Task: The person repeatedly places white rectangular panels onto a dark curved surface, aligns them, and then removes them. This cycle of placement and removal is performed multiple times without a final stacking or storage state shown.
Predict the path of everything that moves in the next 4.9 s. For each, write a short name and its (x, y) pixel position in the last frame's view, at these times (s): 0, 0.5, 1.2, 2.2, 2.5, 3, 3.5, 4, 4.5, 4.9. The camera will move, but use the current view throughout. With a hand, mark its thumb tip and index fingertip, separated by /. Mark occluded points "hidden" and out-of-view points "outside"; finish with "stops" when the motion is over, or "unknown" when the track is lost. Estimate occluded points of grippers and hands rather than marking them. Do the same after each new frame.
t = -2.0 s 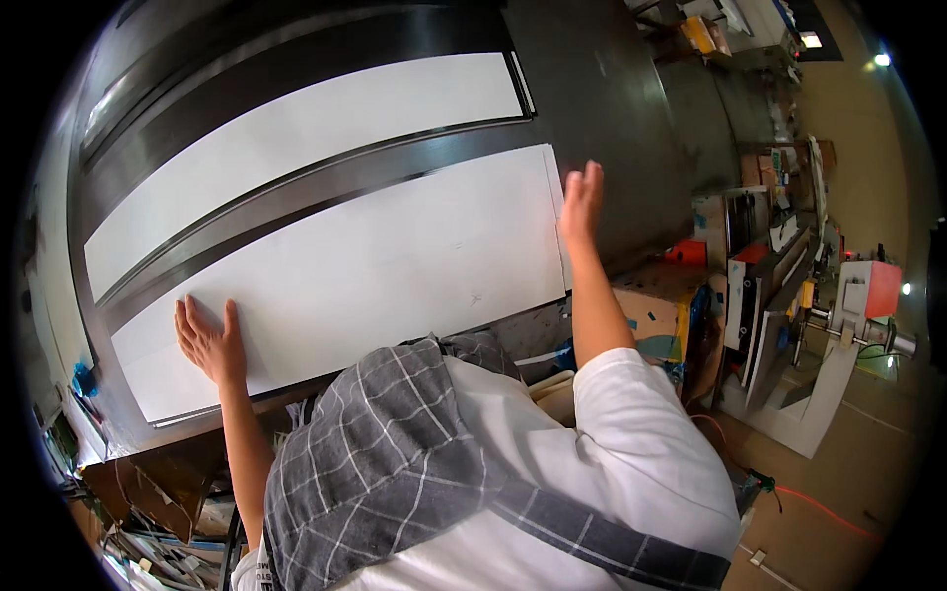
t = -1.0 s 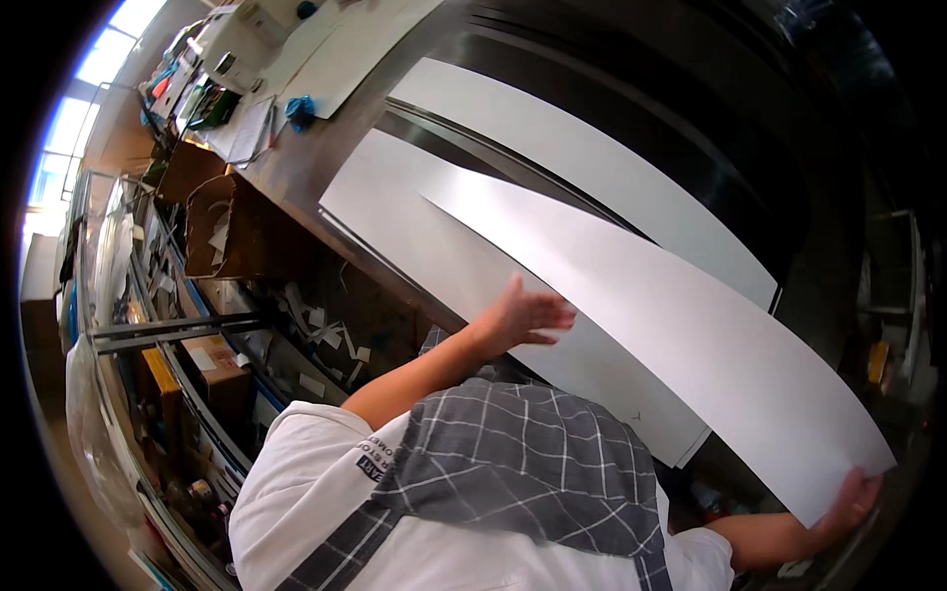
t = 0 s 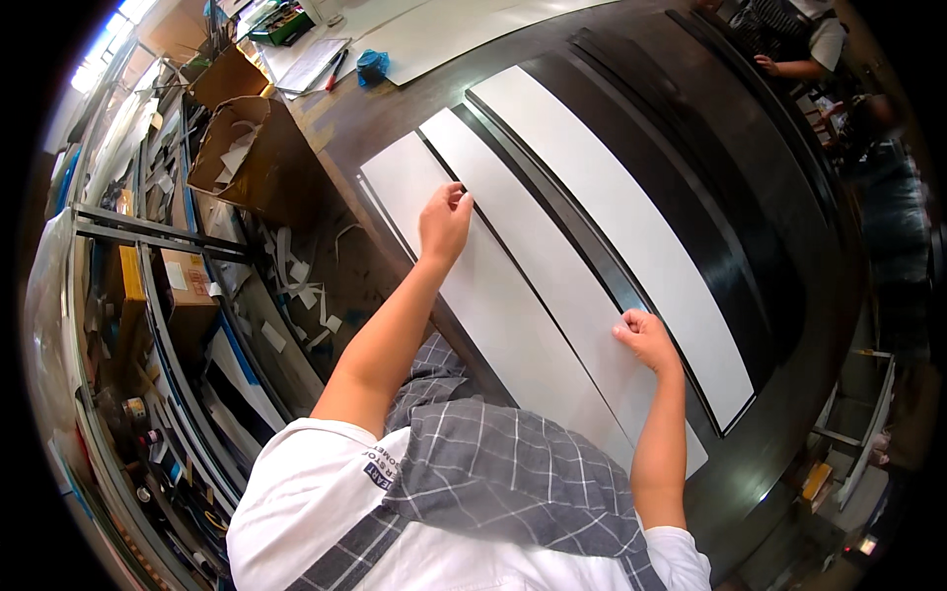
long strip, white face and black back: (550, 266) (545, 265) (541, 263) (560, 296) (569, 301) (595, 345) stops
wide black and white panel: (651, 204) (651, 204) (651, 204) (651, 204) (651, 204) (651, 204) (651, 204) (651, 204) (650, 233) (668, 248)
left hand: (472, 200)/(459, 185) (469, 221)/(452, 190) (458, 207)/(452, 178) (449, 201)/(446, 175) (444, 197)/(442, 172) (448, 193)/(443, 169) (501, 254)/(491, 208) (607, 275)/(620, 232) (631, 331)/(653, 284) (603, 266)/(638, 244)
right hand: (615, 331)/(621, 334) (608, 326)/(613, 326) (609, 325)/(609, 324) (643, 387)/(656, 392) (639, 386)/(651, 391) (614, 388)/(661, 379) (668, 464)/(693, 476) (748, 415)/(736, 409) (751, 411)/(746, 409) (763, 450)/(751, 449)

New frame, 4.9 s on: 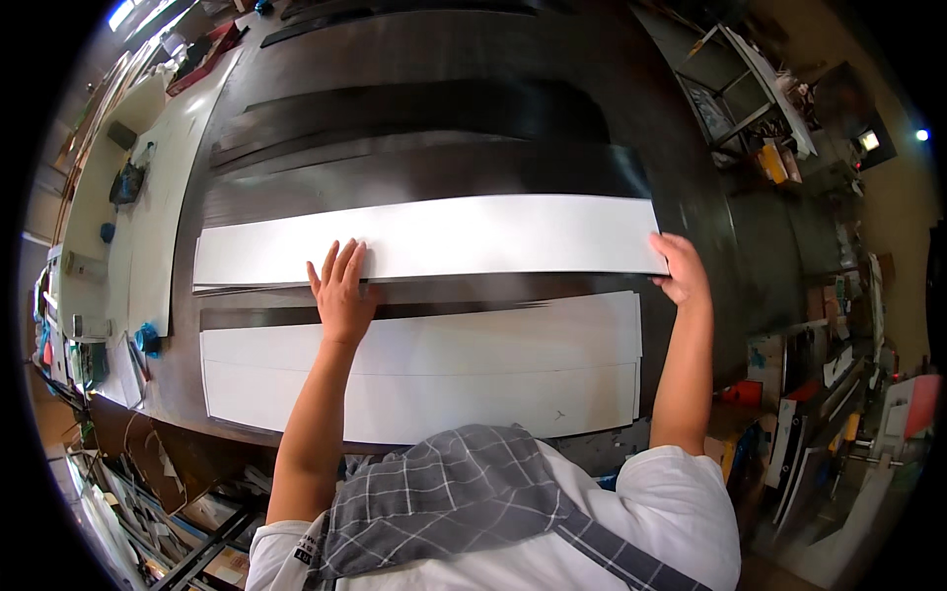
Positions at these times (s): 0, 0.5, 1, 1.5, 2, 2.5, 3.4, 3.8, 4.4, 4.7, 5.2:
wide black and white panel: (414, 202) (412, 343) (326, 383) stops
long strip, white face and black back: hidden (417, 107) (417, 107) (417, 107) (390, 105) (425, 275) (382, 311) (368, 304) (369, 307) stops
left hand: (367, 286)/(363, 247) (379, 425)/(383, 403) (370, 405)/(365, 380) (363, 404)/(343, 371) (355, 337)/(352, 319) (347, 261)/(360, 250) (307, 367)/(271, 357) (309, 364)/(273, 352) (297, 362)/(263, 351) (267, 357)/(242, 347) (265, 357)/(243, 348)
right hand: (654, 233)/(645, 244) (626, 366)/(633, 375) (608, 154)/(594, 163) (600, 136)/(592, 146) (539, 159)/(522, 154) (635, 333)/(639, 327) (437, 315)/(442, 309) (396, 309)/(401, 304) stops

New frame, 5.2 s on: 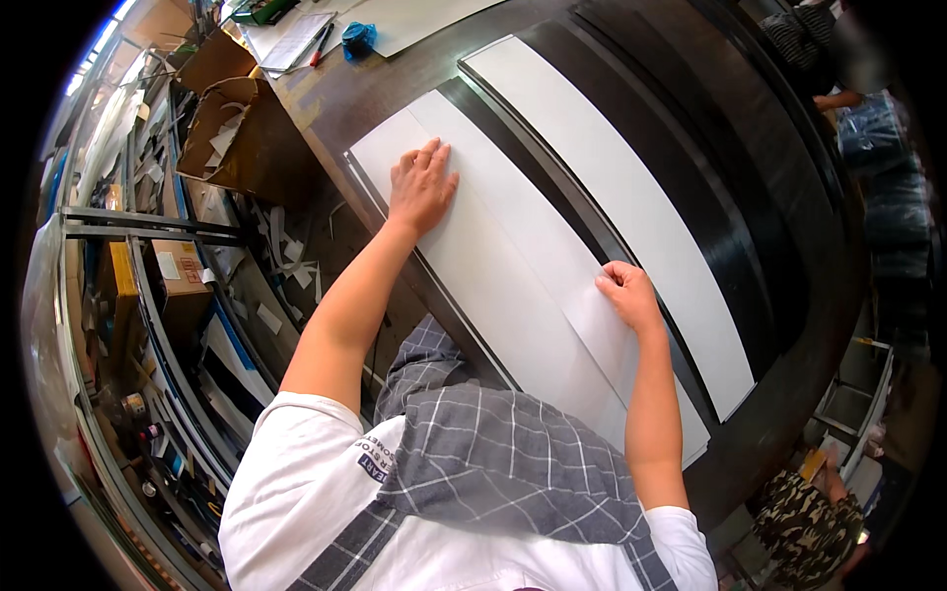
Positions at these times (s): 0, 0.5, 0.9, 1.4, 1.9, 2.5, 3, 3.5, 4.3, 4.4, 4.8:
long strip, white face and black back: (547, 244) (535, 236) (532, 235) (533, 244) (546, 282) (546, 282) (546, 282) (546, 282) (546, 282) (546, 282) hidden
wide black and white panel: (651, 183) (651, 183) (651, 183) (651, 183) (651, 183) (651, 183) (651, 183) (651, 183) (686, 245) (673, 251) (555, 328)
left hand: (454, 176)/(444, 147) (452, 175)/(444, 147) (450, 175)/(442, 145) (446, 173)/(437, 144) (431, 165)/(430, 138) (437, 173)/(434, 148) (454, 141)/(418, 105) (528, 174)/(533, 130) (611, 240)/(652, 226) (606, 229)/(643, 228) (484, 362)/(517, 325)
right hand: (599, 280)/(602, 280) (598, 280)/(601, 278) (596, 285)/(602, 278) (611, 306)/(625, 299) (628, 348)/(650, 336) (672, 436)/(702, 443) (672, 445)/(699, 450) (722, 420)/(723, 417) (754, 451)/(751, 443) (726, 456)/(722, 452) (642, 488)/(647, 501)

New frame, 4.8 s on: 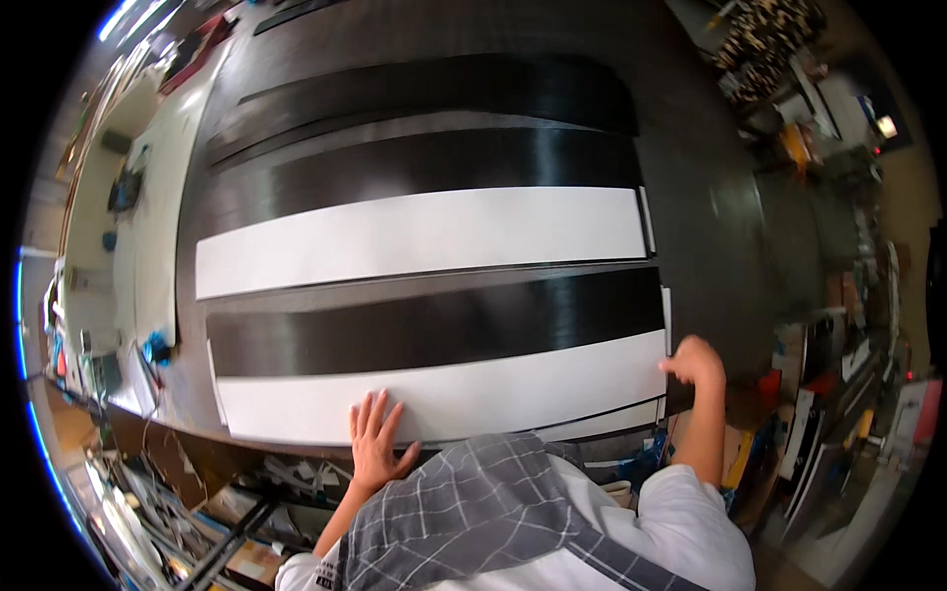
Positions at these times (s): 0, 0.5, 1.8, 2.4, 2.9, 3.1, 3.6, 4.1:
long strip, white face and black back: (422, 86) (422, 86) (448, 201) (442, 91) (439, 113) (418, 107) stops
left hand: (415, 446)/(400, 405) (401, 410)/(378, 368) (390, 219)/(379, 197) (460, 68)/(422, 52) (459, 129)/(439, 100) unknown
right hand: (663, 369)/(680, 371) (627, 109)/(619, 114) (634, 263)/(616, 248) (630, 127)/(623, 139) (620, 114)/(630, 102) (614, 109)/(620, 96) (625, 102)/(625, 96) (621, 99)/(619, 91)

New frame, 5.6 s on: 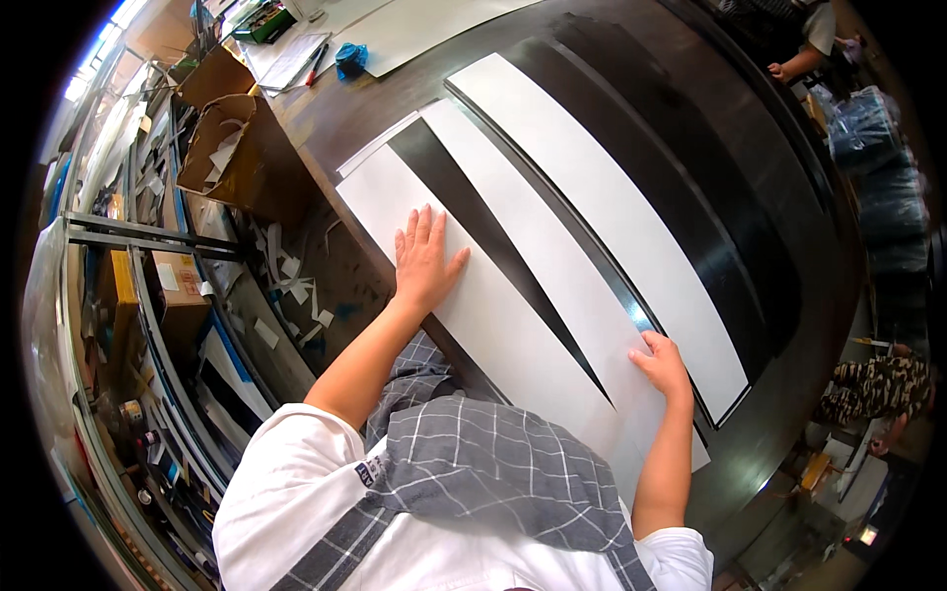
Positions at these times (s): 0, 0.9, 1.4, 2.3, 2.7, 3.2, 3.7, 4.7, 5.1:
long strip, white face and black back: (555, 254) (547, 253) (546, 249) (551, 285) (558, 298) (557, 303) (574, 326) (594, 334) (597, 313)
left hand: (463, 247)/(444, 210) (464, 229)/(446, 189) (452, 205)/(445, 174) (440, 201)/(437, 172) (436, 199)/(433, 170) (432, 197)/(430, 169) (425, 194)/(425, 168) (522, 273)/(536, 240) (519, 262)/(534, 228)
right hand: (631, 353)/(641, 347) (626, 356)/(635, 346) (625, 358)/(635, 346) (644, 385)/(655, 385) (642, 384)/(653, 384) (638, 387)/(648, 384) (616, 411)/(660, 410) (711, 440)/(704, 438) (726, 449)/(725, 443)

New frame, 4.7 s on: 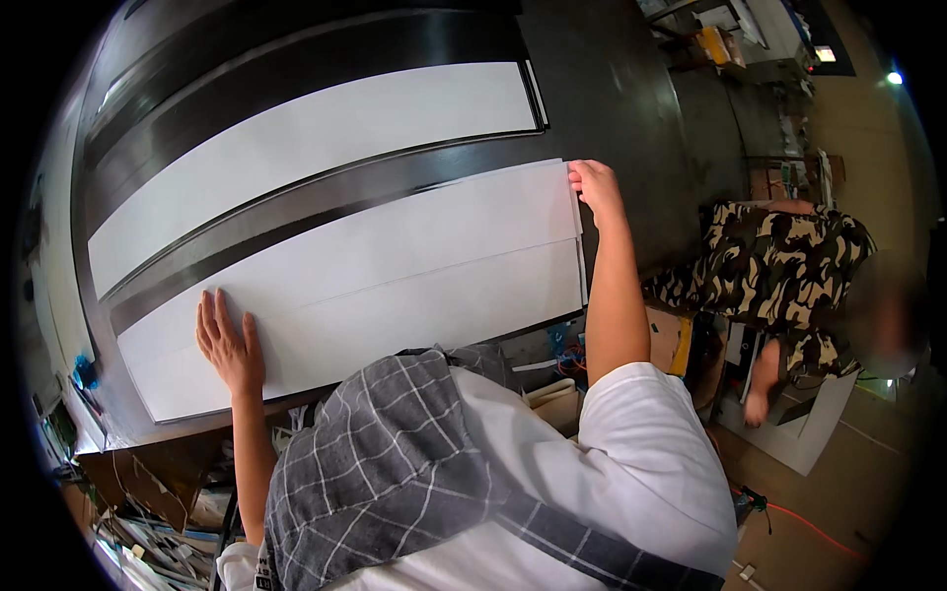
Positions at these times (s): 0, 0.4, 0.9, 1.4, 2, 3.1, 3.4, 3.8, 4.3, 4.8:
long strip, white face and black back: (337, 254) (318, 252) (331, 243) (324, 241) (328, 237) (325, 229) (324, 229) stops
left hand: (244, 316)/(218, 291) (237, 308)/(211, 283) (200, 336)/(167, 326) (200, 335)/(167, 326) unknown
right hand: (574, 163)/(567, 166) (592, 166)/(587, 158) (606, 237)/(607, 242) (558, 242)/(564, 249) (558, 246)/(566, 252) (555, 249)/(573, 258) (552, 250)/(569, 256) (339, 332)/(347, 275) (510, 254)/(553, 224) (546, 247)/(582, 224)

